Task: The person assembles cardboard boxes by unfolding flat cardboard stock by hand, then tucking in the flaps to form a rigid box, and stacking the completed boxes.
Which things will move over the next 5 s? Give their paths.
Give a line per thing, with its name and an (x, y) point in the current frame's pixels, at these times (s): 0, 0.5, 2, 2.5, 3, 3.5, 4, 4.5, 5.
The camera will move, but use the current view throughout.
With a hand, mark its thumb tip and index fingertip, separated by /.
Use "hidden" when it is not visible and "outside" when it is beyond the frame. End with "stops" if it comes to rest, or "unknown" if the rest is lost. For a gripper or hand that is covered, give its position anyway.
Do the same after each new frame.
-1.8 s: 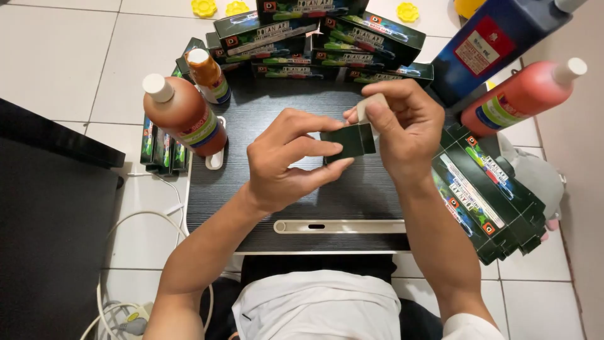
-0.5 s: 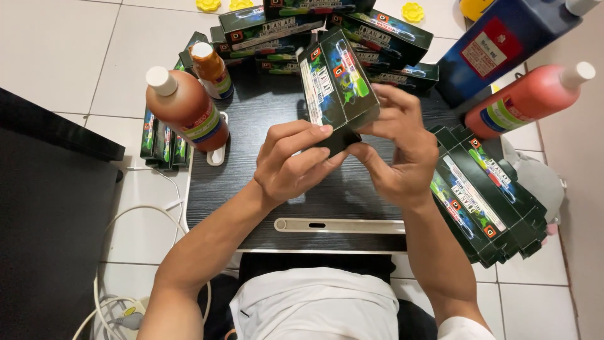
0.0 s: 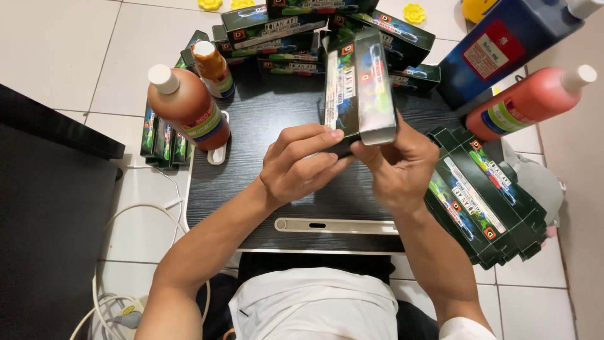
dark green printed cardboard box: (359, 90) (359, 100) (379, 116) (361, 132) (355, 132) stops
left hand: (349, 154)/(335, 154) (355, 163)/(341, 161) (354, 159)/(330, 156) (343, 145)/(343, 103) (365, 157)/(353, 106) (332, 138)/(351, 106) (342, 120)/(350, 101) (348, 127)/(351, 109) (351, 130)/(352, 115)
right hand: (353, 144)/(355, 150) (364, 137)/(362, 149) (421, 95)/(434, 83) (385, 96)/(388, 68) (373, 112)/(370, 111) (370, 119)/(365, 120) (372, 115)/(361, 118) (378, 114)/(367, 113) (373, 114)/(371, 110)

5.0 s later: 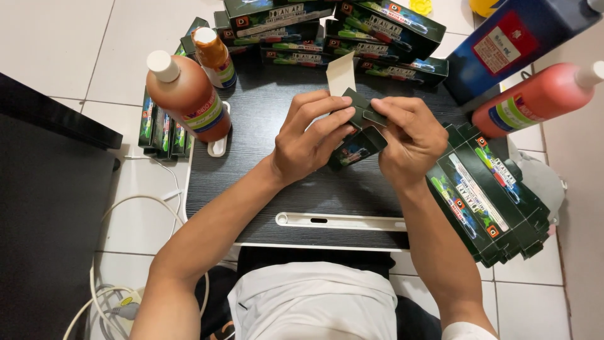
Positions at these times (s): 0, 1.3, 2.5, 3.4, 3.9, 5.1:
dark green printed cardboard box: (359, 127) (366, 123) (369, 105) (366, 63) (351, 62) (351, 113)
left hand: (355, 124)/(356, 109) (359, 132)/(359, 106) (361, 186)/(370, 192) (353, 146)/(363, 147) (349, 140)/(358, 142) (307, 115)/(295, 124)
right hand: (377, 108)/(375, 104) (379, 113)/(379, 115) (401, 177)/(416, 176) (354, 135)/(359, 141) (413, 113)/(415, 80) (398, 123)/(404, 90)

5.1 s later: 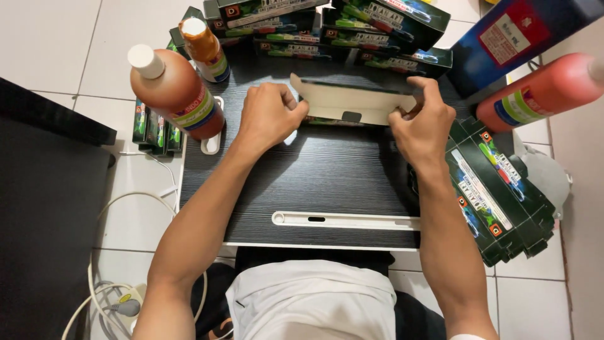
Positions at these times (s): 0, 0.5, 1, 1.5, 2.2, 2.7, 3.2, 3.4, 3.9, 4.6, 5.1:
left hand: (306, 107)/(293, 116) (288, 106)/(282, 114) (297, 100)/(287, 109) (293, 88)/(284, 82) (298, 95)/(293, 70) (305, 93)/(302, 86) (299, 100)/(305, 83) (317, 107)/(310, 88) (319, 107)/(312, 91) (310, 110)/(311, 90) (308, 118)/(309, 95)
right hand: (400, 114)/(407, 80) (388, 113)/(397, 83) (389, 107)/(394, 90) (385, 109)/(391, 93) (393, 107)/(392, 103) (396, 94)/(393, 95) (395, 113)/(388, 93) (389, 114)/(388, 96) (353, 122)/(384, 98) (385, 117)/(386, 99) (382, 120)/(386, 101)

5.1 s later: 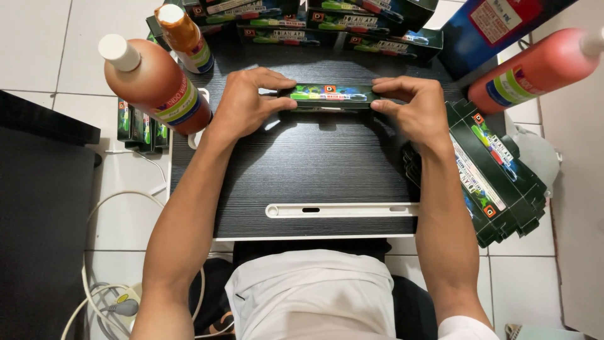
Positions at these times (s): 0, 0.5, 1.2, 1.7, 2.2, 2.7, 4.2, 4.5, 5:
dark green printed cardboard box: (332, 96) (325, 96) outside (131, 102) (140, 123) stops
flat cardboard box blank, green with white reverse: (479, 172) (479, 172) (479, 172) (479, 172) (479, 172) (479, 172) (489, 166) (489, 166) (496, 155)
left hand: (294, 105)/(294, 81) (296, 114)/(296, 73) (37, 180)/outside (149, 124)/(127, 114) (111, 119)/(90, 118) (328, 106)/(323, 94) (317, 118)/(314, 111) stops
right hand: (371, 105)/(374, 85) (374, 107)/(374, 83) (356, 86)/(357, 85) (343, 97)/(342, 95) (340, 103)/(340, 102) (331, 109)/(336, 109) (440, 173)/(450, 161) (429, 178)/(443, 171) (503, 181)/(501, 166)

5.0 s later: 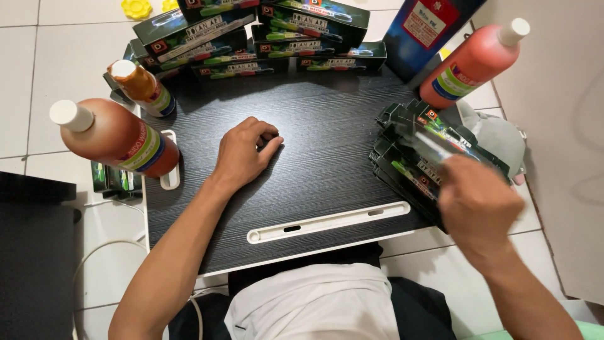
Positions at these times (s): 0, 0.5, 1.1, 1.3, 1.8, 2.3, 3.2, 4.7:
flat cardboard box blank, green with white reverse: (444, 149) (335, 126) (266, 153) (260, 151) (258, 153) (253, 156) (255, 155) (260, 156)
left hand: (278, 143)/(274, 137) (250, 129)/(266, 110) (254, 128)/(244, 104) (302, 164)/(282, 155) (298, 165)/(281, 159) (291, 162)/(281, 137) (292, 177)/(281, 132) (287, 176)/(277, 120)
right hand: (456, 172)/(449, 159) (376, 134)/(401, 105) (307, 141)/(308, 133) (304, 131)/(302, 125) (312, 120)/(307, 103) (289, 133)/(299, 115) (291, 116)/(303, 114) (291, 119)/(308, 120)

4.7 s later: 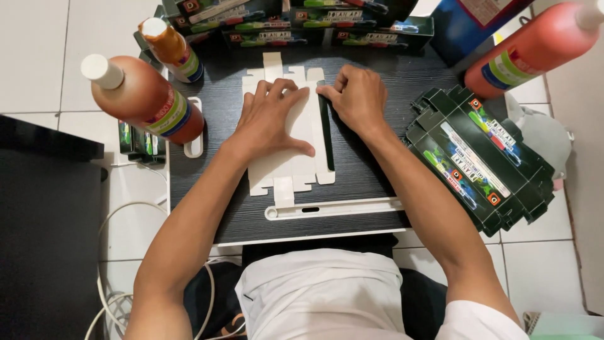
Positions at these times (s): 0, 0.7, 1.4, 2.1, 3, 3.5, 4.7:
left hand: (312, 154)/(306, 94) (312, 154)/(305, 96) (313, 156)/(306, 100) (310, 161)/(320, 96) (313, 159)/(304, 97) stops
right hand: (321, 94)/(339, 97) (321, 110)/(341, 115) (323, 139)/(345, 144) (323, 178)/(345, 180) (321, 88)/(346, 96) (318, 103)/(345, 111) (322, 154)/(351, 159)

